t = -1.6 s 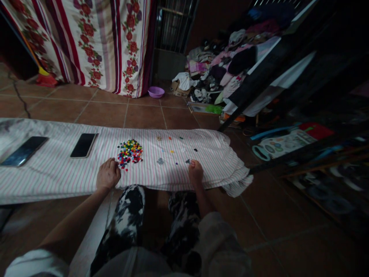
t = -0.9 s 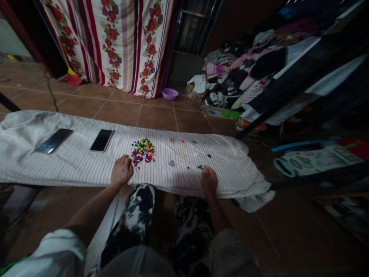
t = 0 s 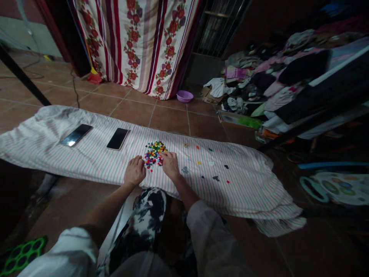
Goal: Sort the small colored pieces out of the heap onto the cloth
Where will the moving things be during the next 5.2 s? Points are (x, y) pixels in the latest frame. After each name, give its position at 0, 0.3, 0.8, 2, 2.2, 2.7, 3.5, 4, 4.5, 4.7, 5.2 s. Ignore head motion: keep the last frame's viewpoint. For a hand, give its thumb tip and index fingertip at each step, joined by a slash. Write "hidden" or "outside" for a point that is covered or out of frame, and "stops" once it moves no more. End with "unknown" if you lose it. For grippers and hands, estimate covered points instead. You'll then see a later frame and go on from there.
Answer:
small blue piece: hidden hidden hidden hidden hidden (162, 155) (201, 176) stops
right hand: (165, 159)/(158, 154) (159, 160)/(153, 152) (159, 170)/(152, 163) (163, 155)/(163, 153) (164, 154)/(163, 153) (163, 156)/(163, 154) (204, 180)/(200, 175) (202, 181)/(197, 176) (201, 179)/(197, 173) (201, 179)/(197, 173) (203, 179)/(201, 173)

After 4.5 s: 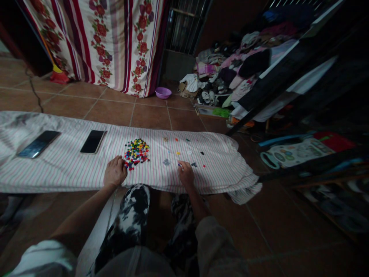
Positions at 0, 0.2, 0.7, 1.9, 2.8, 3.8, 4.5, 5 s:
right hand: (181, 168)/(178, 163) (181, 167)/(177, 163) (183, 167)/(181, 162) (132, 163)/(132, 162) (136, 161)/(133, 159) (150, 164)/(150, 163) stops

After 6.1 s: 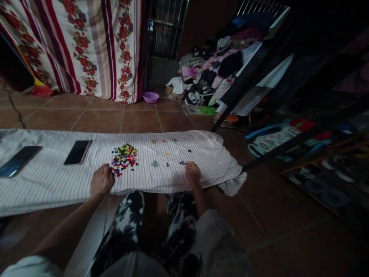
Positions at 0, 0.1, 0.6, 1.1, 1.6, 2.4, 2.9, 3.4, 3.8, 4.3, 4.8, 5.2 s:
left hand: (111, 173)/(111, 170) (111, 172)/(112, 170) (110, 172)/(112, 170) (109, 175)/(110, 171) (120, 181)/(108, 171) (126, 184)/(109, 170) (128, 187)/(110, 170) stops
right hand: (188, 166)/(186, 164) (188, 165)/(186, 163) (188, 167)/(184, 162) (188, 169)/(184, 161) (187, 168)/(184, 162) (188, 167)/(185, 162) (193, 168)/(189, 164) (196, 167)/(192, 164) (194, 167)/(190, 163) (181, 164)/(177, 161) (135, 172)/(132, 168) (131, 170)/(130, 169)

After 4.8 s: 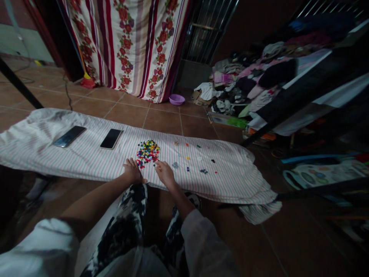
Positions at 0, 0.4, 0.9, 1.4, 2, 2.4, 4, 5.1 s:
small black piece: hidden hidden (152, 161) (153, 161) (156, 162) (162, 163) (219, 163) hidden
right hand: (157, 168)/(154, 164) (153, 166)/(152, 165) (154, 165)/(154, 162) (154, 162)/(154, 160) (157, 163)/(156, 160) (161, 164)/(162, 163) (221, 165)/(219, 162) unknown

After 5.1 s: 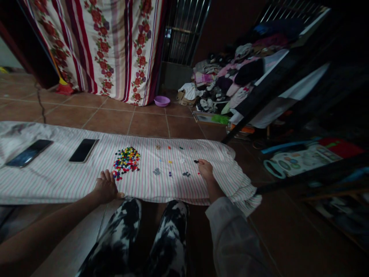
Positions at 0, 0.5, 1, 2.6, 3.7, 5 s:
small black piece: hidden hidden hidden (129, 167) (198, 161) (198, 161)

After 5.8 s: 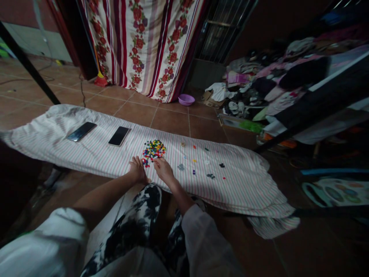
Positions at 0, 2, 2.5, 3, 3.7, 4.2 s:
small black piece: (153, 161) hidden (230, 168) (228, 167) stops

